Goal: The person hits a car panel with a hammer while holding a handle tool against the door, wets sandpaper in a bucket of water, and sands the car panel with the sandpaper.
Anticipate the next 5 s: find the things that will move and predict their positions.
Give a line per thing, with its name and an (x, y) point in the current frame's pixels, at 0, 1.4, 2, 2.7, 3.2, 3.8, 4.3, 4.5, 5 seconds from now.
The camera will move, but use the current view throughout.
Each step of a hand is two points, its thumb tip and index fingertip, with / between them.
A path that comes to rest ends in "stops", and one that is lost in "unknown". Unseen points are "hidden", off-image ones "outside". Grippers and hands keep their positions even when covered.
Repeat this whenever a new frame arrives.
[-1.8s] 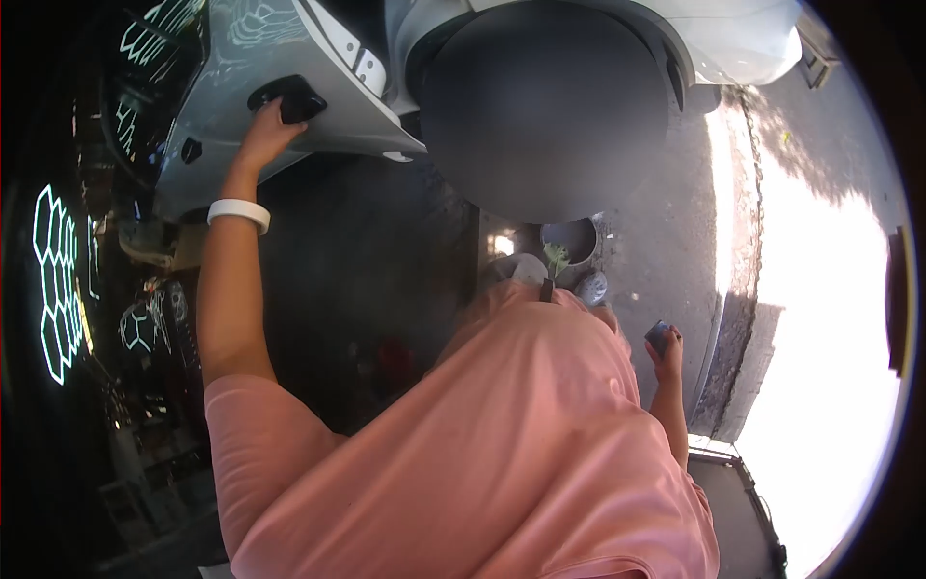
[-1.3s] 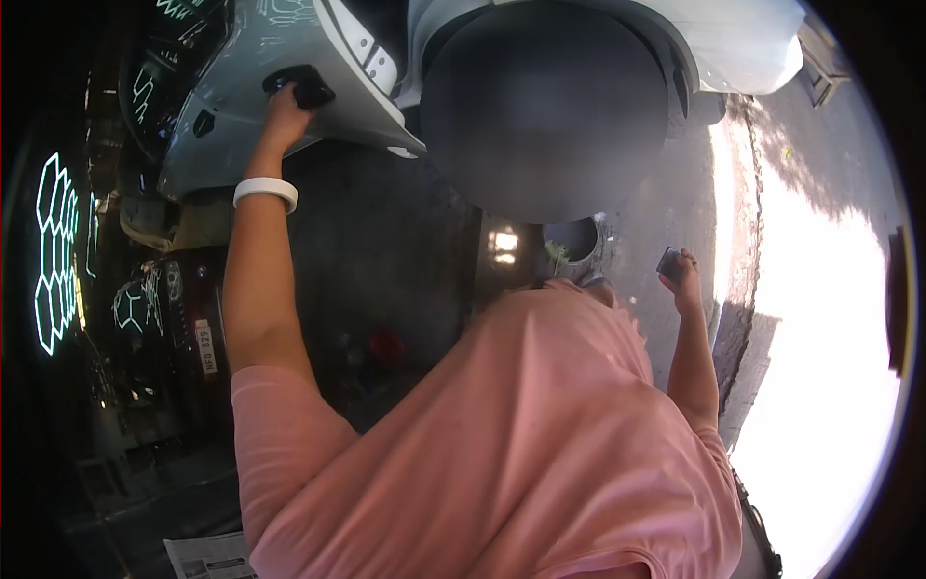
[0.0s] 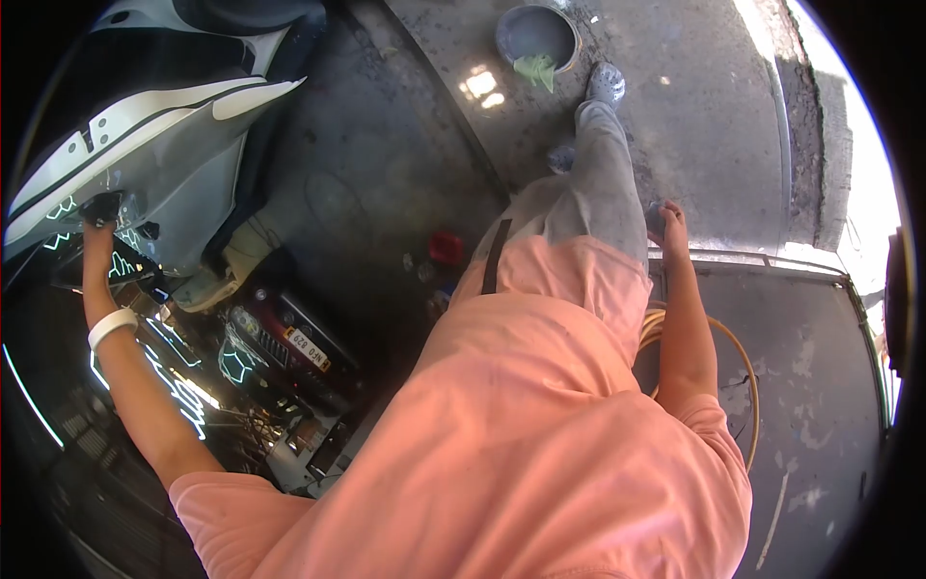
white rear car door: (123, 174) (106, 181) (110, 131) (112, 141) (88, 151) (104, 160) (93, 193) (102, 200) (114, 236)
dark folded sandpaper: (655, 220) hidden hidden hidden hidden hidden outside (706, 50) (668, 28)
left hand: (109, 217)/(101, 200) (129, 208)/(133, 219) (208, 151)/(209, 124) (191, 167)/(187, 139) (170, 186)/(175, 155) (107, 233)/(88, 246) (107, 203)/(87, 206) (101, 182)/(86, 193) (134, 226)/(115, 229)

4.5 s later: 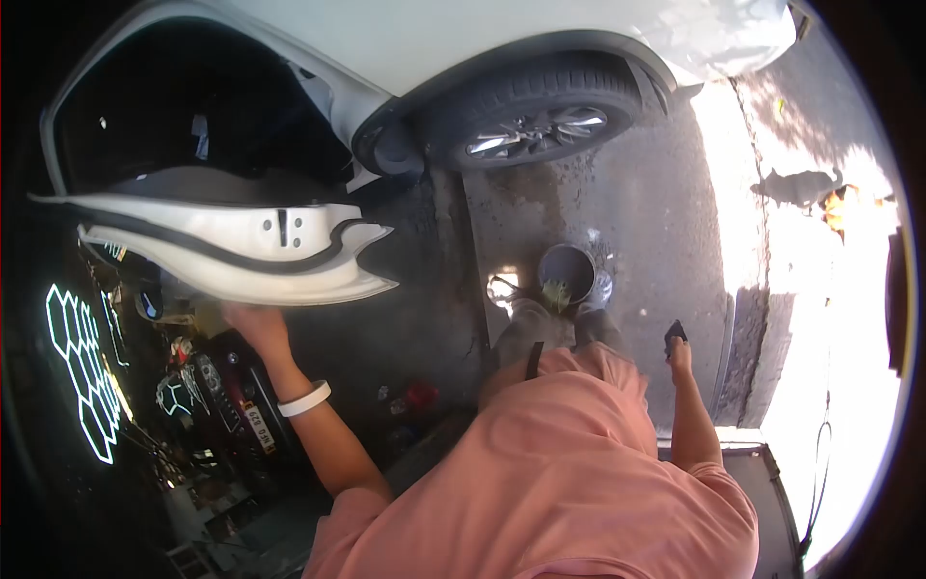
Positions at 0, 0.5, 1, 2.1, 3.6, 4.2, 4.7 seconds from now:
white rear car door: (203, 246) (198, 291) (194, 305) (247, 191) (232, 181) (246, 139) (246, 139)
dark folded sandpaper: (674, 337) (658, 317) (664, 307) (634, 275) (621, 404) (628, 417) (599, 303)
left hand: (264, 282)/(238, 273) (274, 334)/(248, 320) (266, 343)/(241, 332) (249, 336)/(231, 310) (249, 291)/(225, 282) (548, 359)/(547, 349) (477, 301)/(462, 297)
right hand: (672, 335)/(667, 339) (657, 320)/(652, 321) (661, 311)/(661, 307) (633, 284)/(633, 275) (609, 411)/(622, 400) (622, 419)/(627, 415) (600, 313)/(598, 300)

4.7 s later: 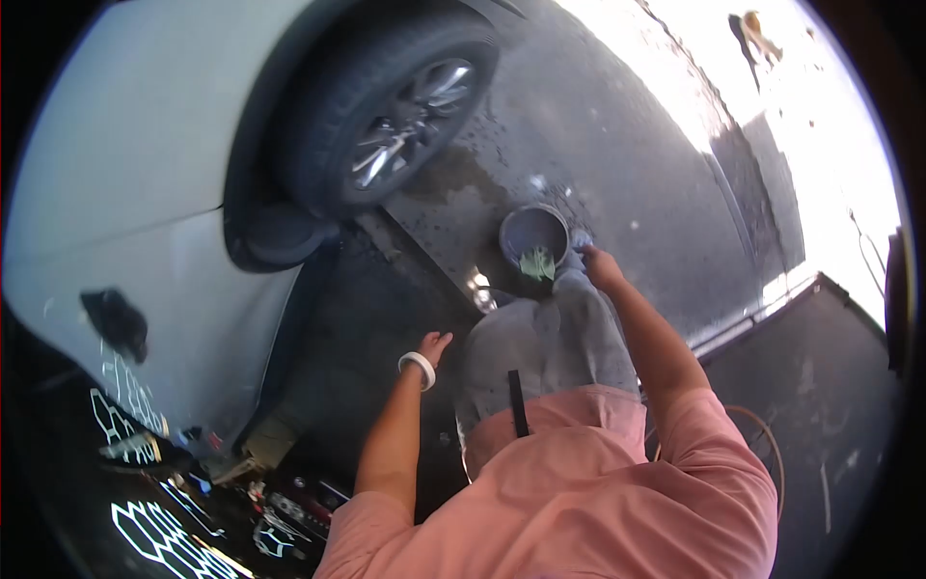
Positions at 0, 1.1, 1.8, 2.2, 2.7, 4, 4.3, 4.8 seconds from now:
dark folded sandpaper: (582, 253) (547, 235) (533, 371) outside hidden (534, 381) (474, 353) (421, 352)
left hand: (453, 331)/(441, 333) (515, 253)/(512, 236) (389, 419)/(382, 408) (400, 415)/(401, 407) (398, 385)/(407, 380) (173, 533)/(150, 526) (143, 473)/(126, 461) (83, 451)/(71, 434)
right hand: (589, 264)/(578, 250) (550, 246)/(550, 231) (529, 376)/(544, 346) outside (604, 420)/(605, 409) (527, 373)/(533, 366) (459, 352)/(480, 337) (422, 353)/(431, 336)

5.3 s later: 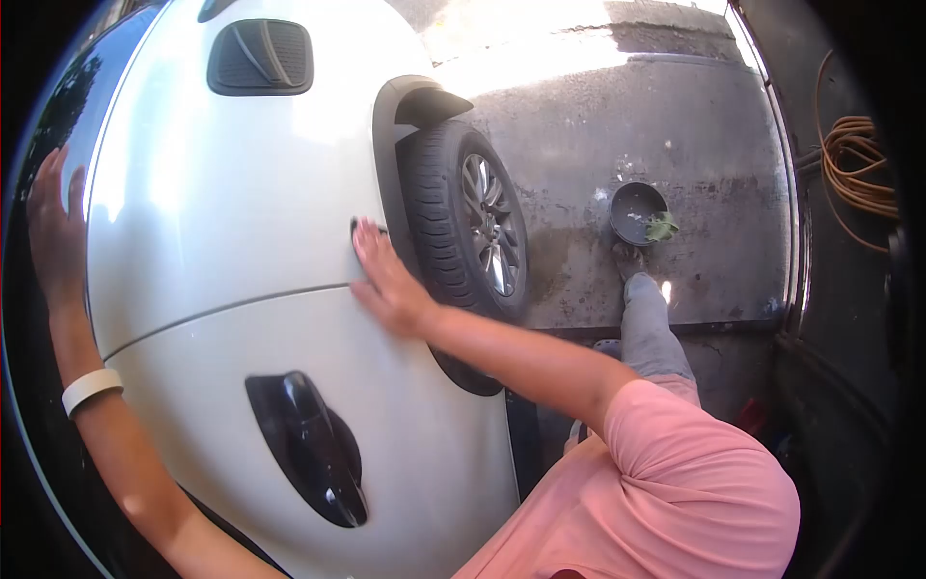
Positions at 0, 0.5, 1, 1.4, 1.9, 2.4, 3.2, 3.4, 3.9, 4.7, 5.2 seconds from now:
dark folded sandpaper: (365, 239) (351, 199) (375, 267) (369, 270) (358, 222) (382, 285) (355, 201) (347, 155) (344, 132) (338, 115) (336, 96)
left hand: (72, 176)/(62, 149) (105, 142)/(100, 115) (110, 138)/(100, 113) (118, 135)/(108, 110) (117, 136)/(113, 109) (118, 135)/(112, 109) (124, 134)/(113, 107) (125, 135)/(114, 108) (131, 138)/(119, 110) (136, 140)/(126, 111) (137, 138)/(129, 113)
right hand: (354, 281)/(358, 225) (335, 241)/(340, 187) (362, 303)/(357, 245) (359, 310)/(353, 252) (354, 286)/(351, 230) (376, 340)/(367, 281) (355, 247)/(359, 195) (343, 208)/(355, 161) (337, 170)/(351, 131) (323, 145)/(339, 103) (321, 116)/(339, 80)

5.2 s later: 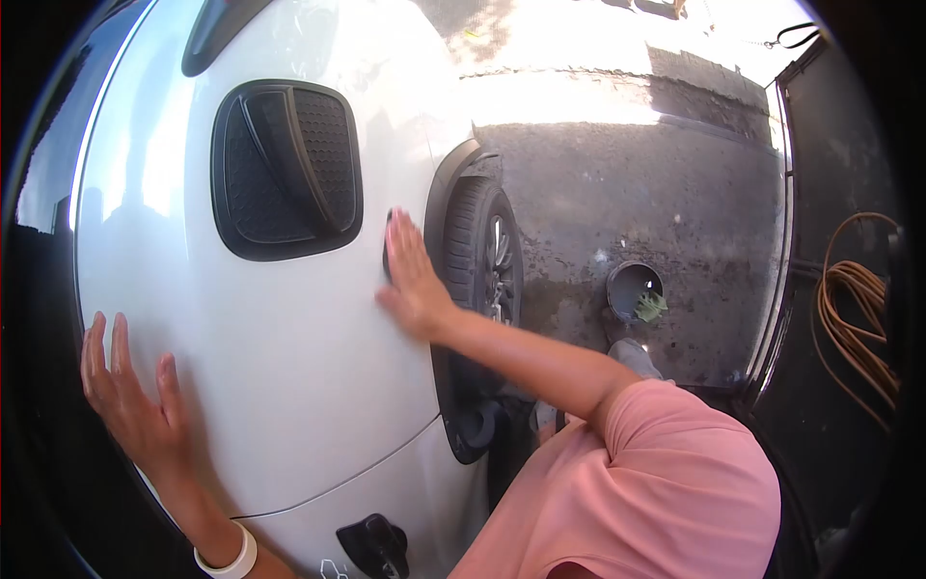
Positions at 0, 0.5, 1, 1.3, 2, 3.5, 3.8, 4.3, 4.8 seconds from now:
dark folded sandpaper: (394, 242) (392, 254) (394, 254) (369, 87) (392, 236) (389, 282) (400, 183) (401, 232) (413, 330)
left hand: (150, 352)/(119, 316) (154, 351)/(123, 313) (157, 350)/(126, 311) (161, 352)/(128, 310) (162, 351)/(132, 310) (167, 357)/(125, 327) (164, 359)/(124, 332) (167, 364)/(122, 338) (163, 392)/(124, 380)
right hand: (377, 275)/(394, 211) (375, 286)/(378, 214) (379, 284)/(377, 213) (362, 109)/(370, 72) (383, 264)/(374, 202) (375, 296)/(391, 241) (385, 191)/(404, 163) (387, 258)/(403, 216) (415, 335)/(415, 300)

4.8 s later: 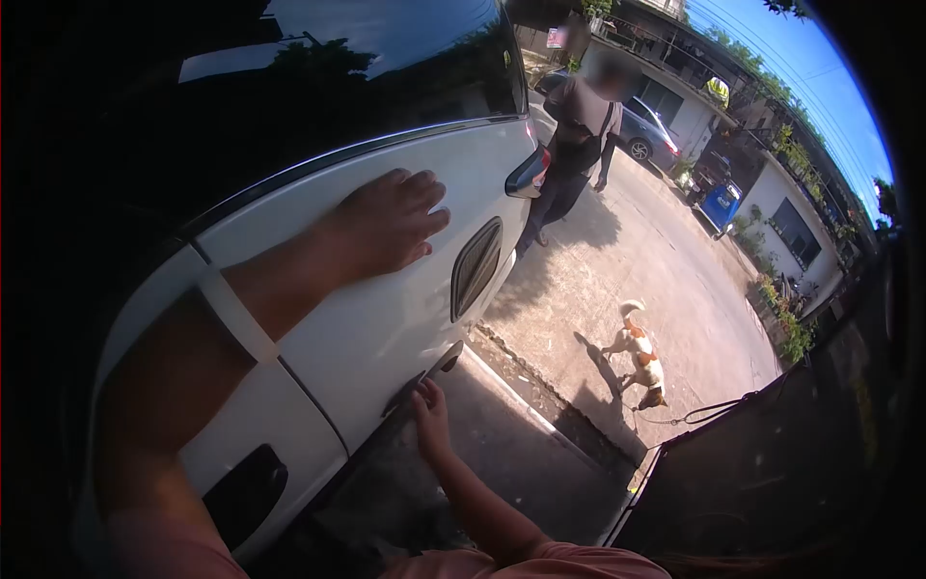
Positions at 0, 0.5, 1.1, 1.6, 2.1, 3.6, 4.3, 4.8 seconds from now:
dark folded sandpaper: (409, 391) (410, 393) (440, 437) (433, 388) (433, 366) (380, 430) (355, 462) (371, 436)
left hand: (427, 247)/(439, 216) (421, 247)/(438, 210) (422, 240)/(440, 206) (432, 251)/(446, 212) (427, 237)/(454, 209) (445, 267)/(462, 227) (442, 275)/(457, 235) unknown
right hand: (418, 392)/(422, 380) (408, 392)/(407, 389) (439, 449)/(433, 450) (419, 401)/(428, 385) (418, 376)/(434, 362) (361, 450)/(387, 423) (331, 486)/(360, 452) (342, 465)/(373, 435)

